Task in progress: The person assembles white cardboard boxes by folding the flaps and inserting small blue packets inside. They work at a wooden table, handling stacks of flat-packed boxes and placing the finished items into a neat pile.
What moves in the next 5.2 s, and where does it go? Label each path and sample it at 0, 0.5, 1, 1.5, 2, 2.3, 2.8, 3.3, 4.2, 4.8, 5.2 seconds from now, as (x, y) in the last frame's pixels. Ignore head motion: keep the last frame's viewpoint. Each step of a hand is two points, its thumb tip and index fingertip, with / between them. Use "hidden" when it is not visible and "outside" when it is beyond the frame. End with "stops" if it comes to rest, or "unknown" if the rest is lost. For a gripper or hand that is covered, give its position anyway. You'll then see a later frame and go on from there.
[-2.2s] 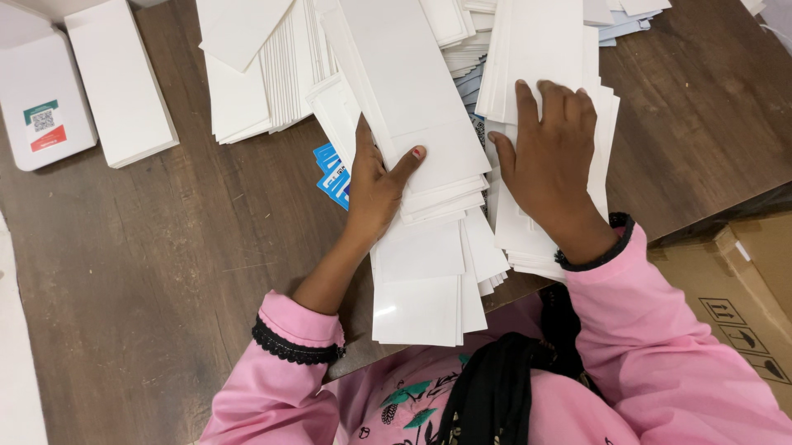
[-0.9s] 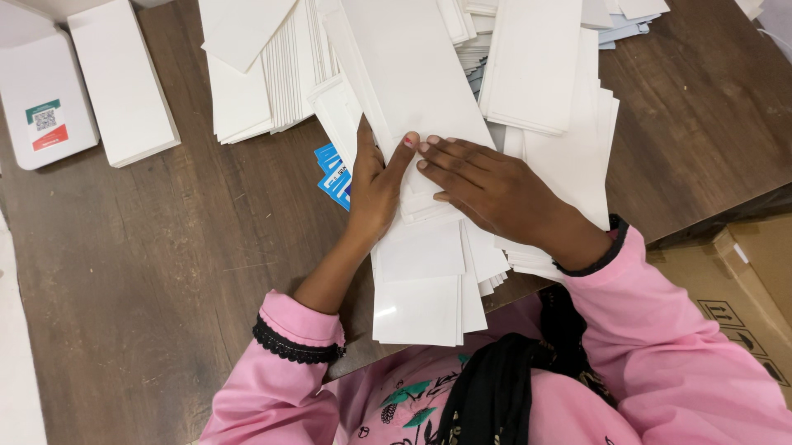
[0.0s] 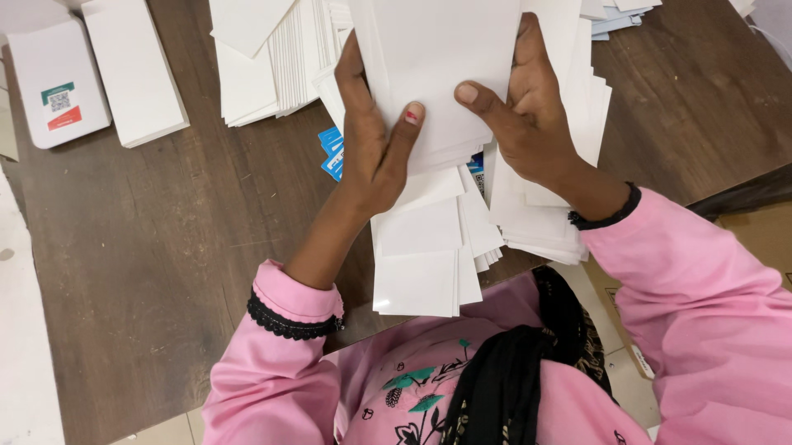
stack of flat white cardboard sheets: (436, 68) (430, 70) (400, 118) (203, 114) (148, 76) (148, 69) (149, 70) (145, 63) (147, 60) stops
left hand: (415, 106)/(363, 44) (408, 146)/(382, 102) (403, 180)/(345, 119) (233, 168)/(186, 130) (164, 110)/(124, 86) (193, 119)/(128, 102) (185, 118)/(131, 102) (192, 114)/(127, 97) (194, 108)/(132, 93) (191, 112)/(131, 91) (179, 124)/(131, 95)
right hand: (464, 96)/(482, 19) (440, 139)/(453, 79) (440, 173)/(447, 74) (266, 183)/(242, 109) (195, 128)/(206, 65) (203, 131)/(194, 64) (201, 123)/(194, 73) (193, 122)/(194, 69) (203, 122)/(194, 68) (199, 120)/(189, 65) (200, 122)/(199, 69)

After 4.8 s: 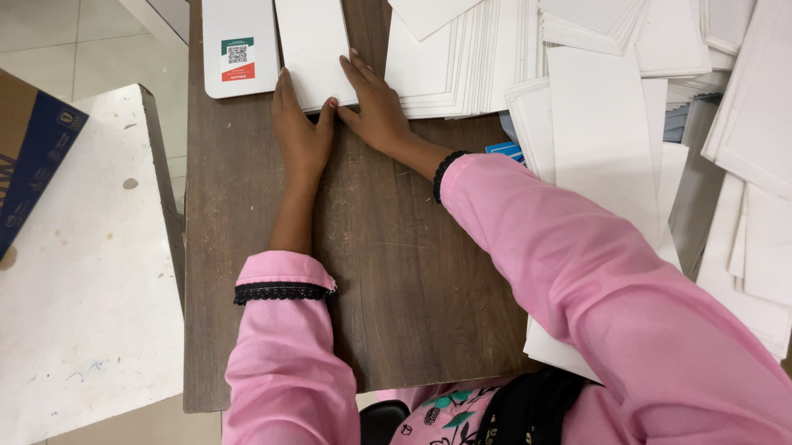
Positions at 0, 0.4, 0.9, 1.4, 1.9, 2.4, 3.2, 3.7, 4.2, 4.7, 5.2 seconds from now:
stack of flat white cardboard sheets: (314, 44) (317, 42) (313, 41) (313, 44) (315, 38) (304, 30) stops
stack of flat white cardboard sheets: hidden hidden hidden hidden hidden hidden hidden hidden hidden outside (645, 143)
left hand: (333, 102)/(281, 72) (319, 113)/(282, 76) (314, 110)/(280, 75) (316, 118)/(280, 78) (312, 115)/(284, 79) (300, 122)/(266, 103) (580, 169)/(588, 129) (657, 175)/(666, 126) (668, 179)/(663, 114) (614, 138)/(651, 144) (631, 161)/(633, 144)
right hand: (337, 112)/(343, 54) (339, 114)/(353, 59) (335, 113)/(351, 63) (337, 114)/(351, 67) (341, 110)/(351, 71) (358, 132)/(363, 57) (742, 135)/(776, 78) (713, 150)/(745, 96) (706, 167)/(773, 99) (726, 170)/(778, 126) (639, 275)/(650, 225)

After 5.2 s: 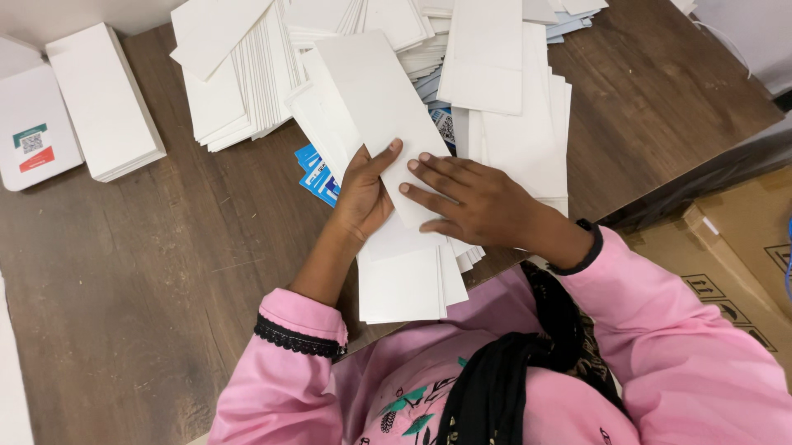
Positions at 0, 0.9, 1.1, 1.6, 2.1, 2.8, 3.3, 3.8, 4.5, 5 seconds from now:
stack of flat white cardboard sheets: (390, 124) (397, 134) (398, 136) (399, 138) (399, 135) (400, 125) (393, 118) (400, 124) (397, 122) (391, 120)
left hand: (394, 140)/(404, 128) (398, 152)/(399, 129) (398, 152)/(399, 130) (398, 153)/(403, 134) (401, 155)/(390, 124) (397, 156)/(380, 123) (402, 157)/(380, 119) (399, 155)/(379, 119) (400, 156)/(375, 119) (405, 158)/(380, 119)
right hand: (423, 228)/(404, 185) (449, 133)/(469, 85) (446, 132)/(469, 78) (459, 123)/(471, 82) (488, 88)/(496, 66) (438, 224)/(434, 165) (438, 185)/(415, 162) (456, 125)/(468, 98) (457, 119)/(475, 84) (438, 196)/(435, 144)

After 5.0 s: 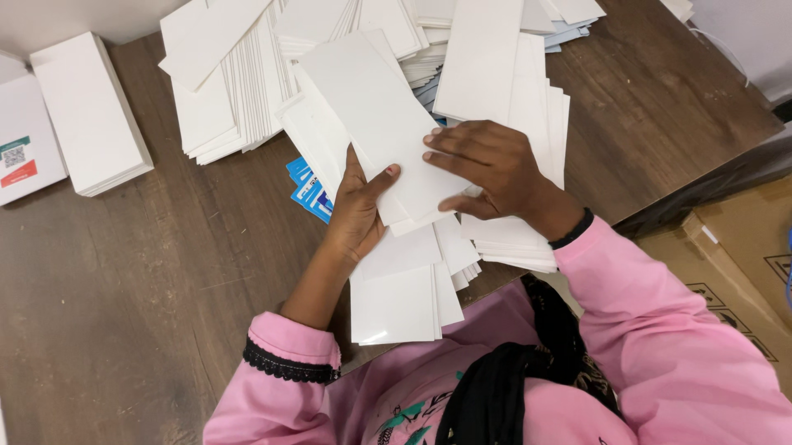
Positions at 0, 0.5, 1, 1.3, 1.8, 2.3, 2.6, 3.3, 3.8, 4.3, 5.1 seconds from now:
right hand: (432, 209)/(429, 155) (457, 126)/(474, 85) (448, 131)/(466, 101) (450, 129)/(465, 101) (452, 141)/(446, 92) (472, 129)/(461, 99) (493, 116)/(476, 91) (447, 130)/(461, 85) (479, 112)/(490, 78) (411, 226)/(402, 180) (476, 98)/(468, 65)

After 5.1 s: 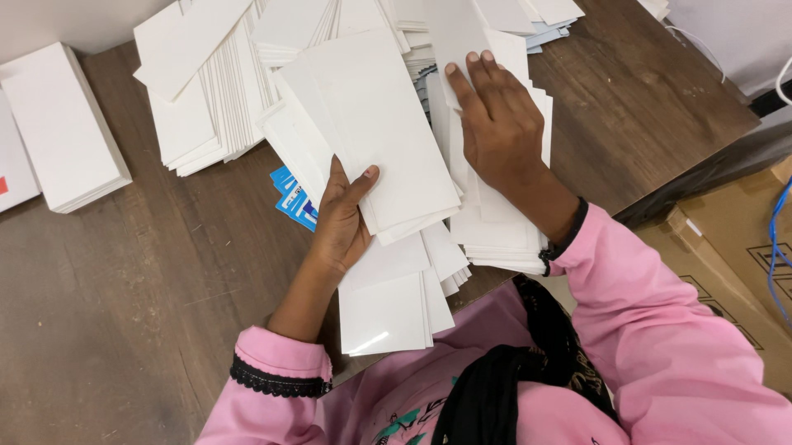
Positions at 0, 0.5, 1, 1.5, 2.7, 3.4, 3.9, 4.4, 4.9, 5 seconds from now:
stack of flat white cardboard sheets: (376, 132) (369, 126) (372, 133) (401, 159) (341, 161) (23, 290) (41, 271) (46, 245) (40, 251) (40, 250)
left hand: (375, 169)/(356, 136) (380, 171)/(363, 137) (378, 165)/(349, 129) (392, 159)/(348, 106) (344, 188)/(275, 139) (152, 270)/(118, 278) (139, 282)/(26, 297) (80, 275)/outside (66, 280)/outside (66, 280)/outside
right hand: (459, 101)/(450, 68) (398, 205)/(381, 183) (411, 162)/(415, 98) (441, 175)/(419, 135) (387, 177)/(368, 103) (152, 246)/(155, 227) (155, 218)/(165, 204) (163, 234)/(157, 158) (166, 238)/(147, 168) (167, 238)/(149, 167)

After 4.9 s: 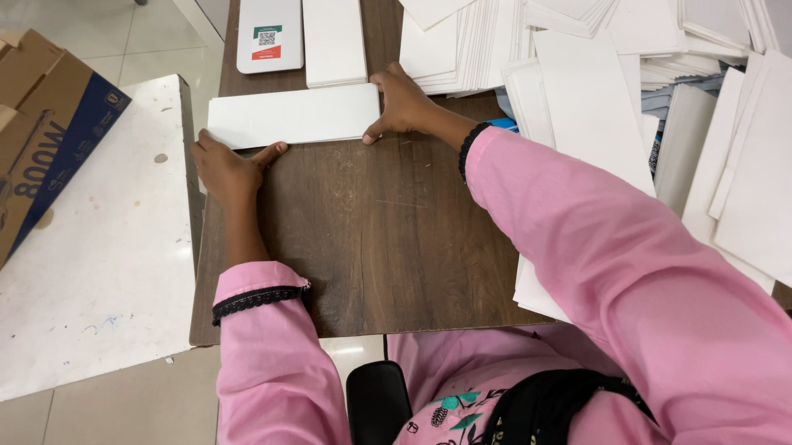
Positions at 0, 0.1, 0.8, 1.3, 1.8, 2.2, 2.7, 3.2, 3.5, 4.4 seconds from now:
flat white cardboard sheet: (590, 114) (590, 114) (590, 114) (590, 114) (590, 114) (590, 114) (595, 122) (706, 130) (644, 146) (725, 160)
left hand: (286, 149)/(207, 137) (286, 149)/(204, 137) (287, 153)/(207, 139) (278, 163)/(174, 138) (419, 148)/(362, 115) (597, 198)/(553, 140) (595, 170)/(562, 115) (546, 142)/(543, 119) (553, 135)/(551, 116) (595, 183)/(538, 153)
right hand: (367, 148)/(374, 85) (368, 149)/(376, 85) (385, 145)/(384, 91) (456, 178)/(440, 116) (629, 205)/(638, 139) (623, 179)/(669, 122) (608, 175)/(650, 121) (752, 165)/(755, 127) (685, 194)/(700, 150) (738, 184)/(745, 148)

